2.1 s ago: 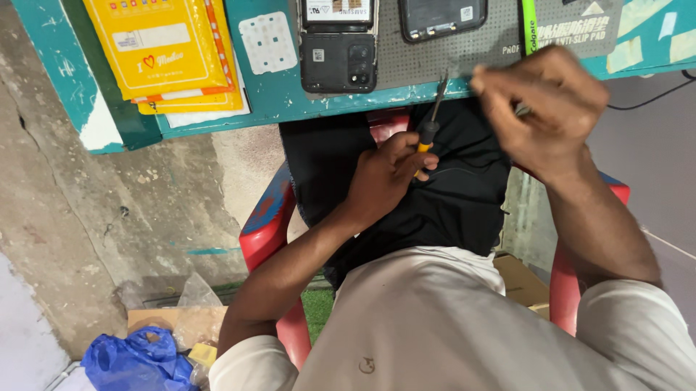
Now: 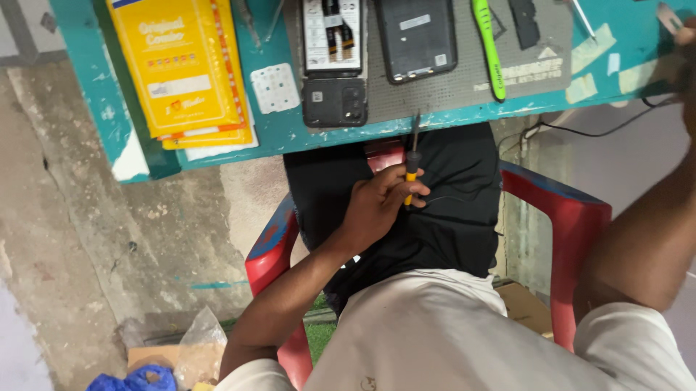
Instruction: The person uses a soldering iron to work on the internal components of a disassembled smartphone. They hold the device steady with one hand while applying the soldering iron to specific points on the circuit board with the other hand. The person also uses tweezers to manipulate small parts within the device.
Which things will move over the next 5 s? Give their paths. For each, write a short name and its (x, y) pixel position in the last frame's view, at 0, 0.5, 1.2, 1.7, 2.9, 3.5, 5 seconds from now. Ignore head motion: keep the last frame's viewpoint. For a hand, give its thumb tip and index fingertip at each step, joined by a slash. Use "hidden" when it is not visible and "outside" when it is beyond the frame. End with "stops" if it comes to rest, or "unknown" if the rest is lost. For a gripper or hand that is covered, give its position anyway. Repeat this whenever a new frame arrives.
yellow-handled soldering iron: (412, 161) (410, 162) (410, 164) (411, 164) (437, 170) (484, 170) (490, 176)
thin metal blade: (669, 18) hidden hidden hidden (687, 6) stops
left hand: (410, 184)/(418, 174) (411, 183)/(416, 174) (410, 185)/(418, 176) (412, 186)/(419, 173) (429, 200)/(434, 177) (480, 210)/(485, 154) (481, 224)/(477, 155)
right hand: (680, 42)/(669, 40) (684, 50)/(680, 41) (675, 53)/(668, 50) (649, 64)/(643, 65) (433, 209)/(423, 211) (477, 190)/(470, 189) (486, 192)/(481, 189)

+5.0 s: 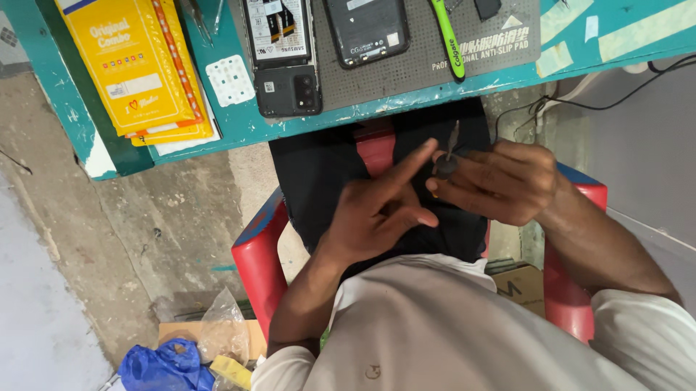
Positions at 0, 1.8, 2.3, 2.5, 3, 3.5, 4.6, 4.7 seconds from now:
yellow-handled soldering iron: (446, 165) (482, 128) (493, 136) (508, 141) (543, 101) (584, 58) (532, 51) (528, 45)
right hand: (444, 182)/(434, 179) (468, 133)/(458, 142) (472, 140)/(475, 149) (487, 157)/(496, 159) (495, 165)/(539, 127) (573, 103)/(596, 86) (529, 79)/(557, 61) (524, 73)/(552, 57)

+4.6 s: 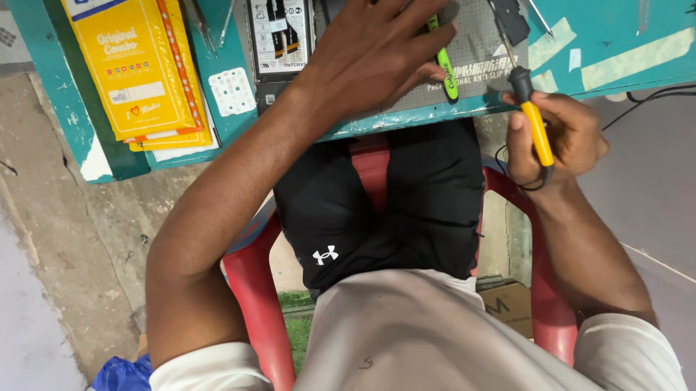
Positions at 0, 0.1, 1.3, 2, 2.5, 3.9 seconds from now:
yellow-handled soldering iron: (522, 86) (518, 80) (541, 69) (535, 66) (528, 63) (522, 65)
opened smartphone with exposed battery: (281, 49) (281, 49) (288, 54) (297, 61) (297, 73) (330, 95)
left hand: (435, 81)/(436, 35) (432, 82)/(432, 38) (323, 88)/(281, 40) (314, 112)/(296, 63) (316, 103)/(283, 62) (318, 137)/(332, 88)
right hand: (518, 112)/(545, 97) (513, 106)/(540, 93) (542, 97)/(562, 79) (538, 90)/(559, 74) (533, 86)/(551, 68) (523, 89)/(542, 71)

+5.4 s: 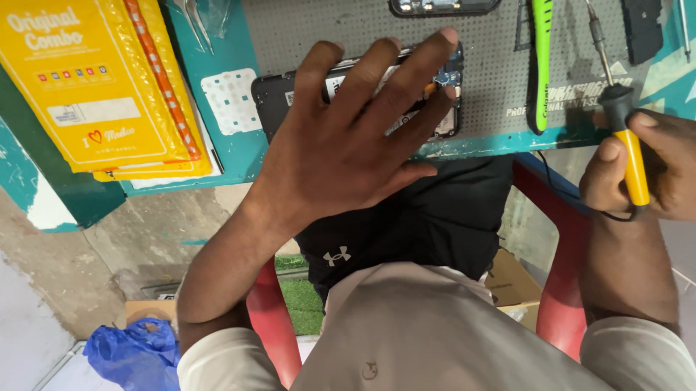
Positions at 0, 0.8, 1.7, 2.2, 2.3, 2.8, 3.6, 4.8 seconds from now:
yellow-handled soldering iron: (618, 108) (625, 110) (605, 92) (607, 90) (607, 90) (609, 89) (615, 91) (563, 175)
opened smartphone with exposed battery: (359, 100) (359, 97) (353, 95) (352, 94) (351, 94) (352, 94) (354, 96) (363, 118)
left hand: (403, 176)/(424, 101) (402, 164)/(412, 93) (417, 164)/(418, 89) (419, 164)/(418, 87) (418, 164)/(417, 88) (418, 163)/(419, 86) (408, 169)/(416, 89) (409, 150)/(417, 105)
right hand: (613, 141)/(647, 122) (618, 145)/(651, 123) (598, 119)/(630, 107) (601, 121)/(632, 105) (602, 120)/(634, 103) (602, 120)/(635, 105) (606, 125)/(643, 110) (581, 205)/(600, 175)

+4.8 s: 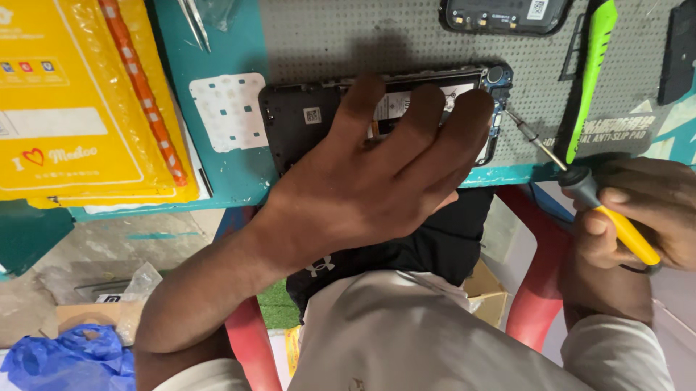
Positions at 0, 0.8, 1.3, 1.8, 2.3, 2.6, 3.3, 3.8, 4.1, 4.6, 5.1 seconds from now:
yellow-handled soldering iron: (581, 186) (606, 186) (662, 201) (623, 201) (600, 194) (603, 197) (606, 199) (605, 199) (604, 199) (604, 199) (610, 203)
opened smartphone with exposed battery: (385, 125) (386, 127) (381, 130) (381, 132) (378, 138) stops
left hand: (437, 163)/(455, 114) (423, 172)/(435, 121) (410, 153)/(450, 121) (414, 156)/(457, 129) (416, 160)/(444, 134) (414, 162)/(446, 137) (417, 164)/(448, 141) (413, 164)/(442, 140) (414, 165)/(441, 139) (413, 163)/(438, 141) (414, 162)/(439, 144)
right hand: (599, 218)/(621, 188) (624, 209)/(638, 189) (656, 224)/(649, 211) (621, 216)/(612, 212) (602, 209)/(624, 203) (602, 218)/(626, 204) (610, 211)/(640, 200) (604, 212)/(629, 208) (604, 215)/(629, 208) (604, 211)/(621, 219) (597, 225)/(613, 222)

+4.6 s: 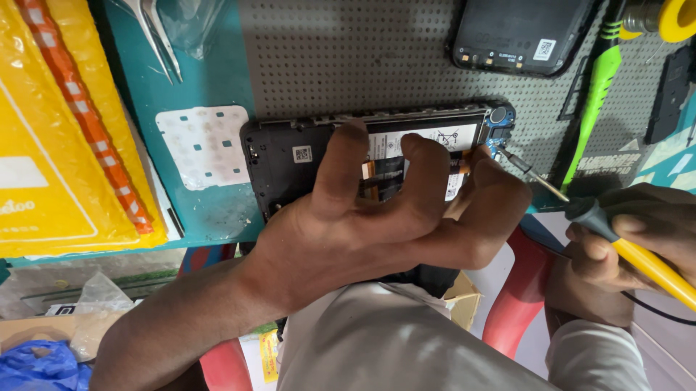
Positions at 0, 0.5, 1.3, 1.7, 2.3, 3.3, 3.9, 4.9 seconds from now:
yellow-handled soldering iron: (589, 216) (594, 219) (612, 225) (608, 225) (589, 219) stops
left hand: (412, 189)/(444, 170) (413, 187)/(445, 174) (419, 189)/(439, 178) (419, 197)/(441, 175) (412, 184)/(430, 178) stops
right hand: (591, 229)/(605, 236) (582, 241)/(595, 237) (618, 262)/(600, 234) (612, 263)/(607, 243) (592, 250)/(628, 221) (588, 249)/(619, 220) (584, 247)/(593, 240) (595, 241)/(604, 229)

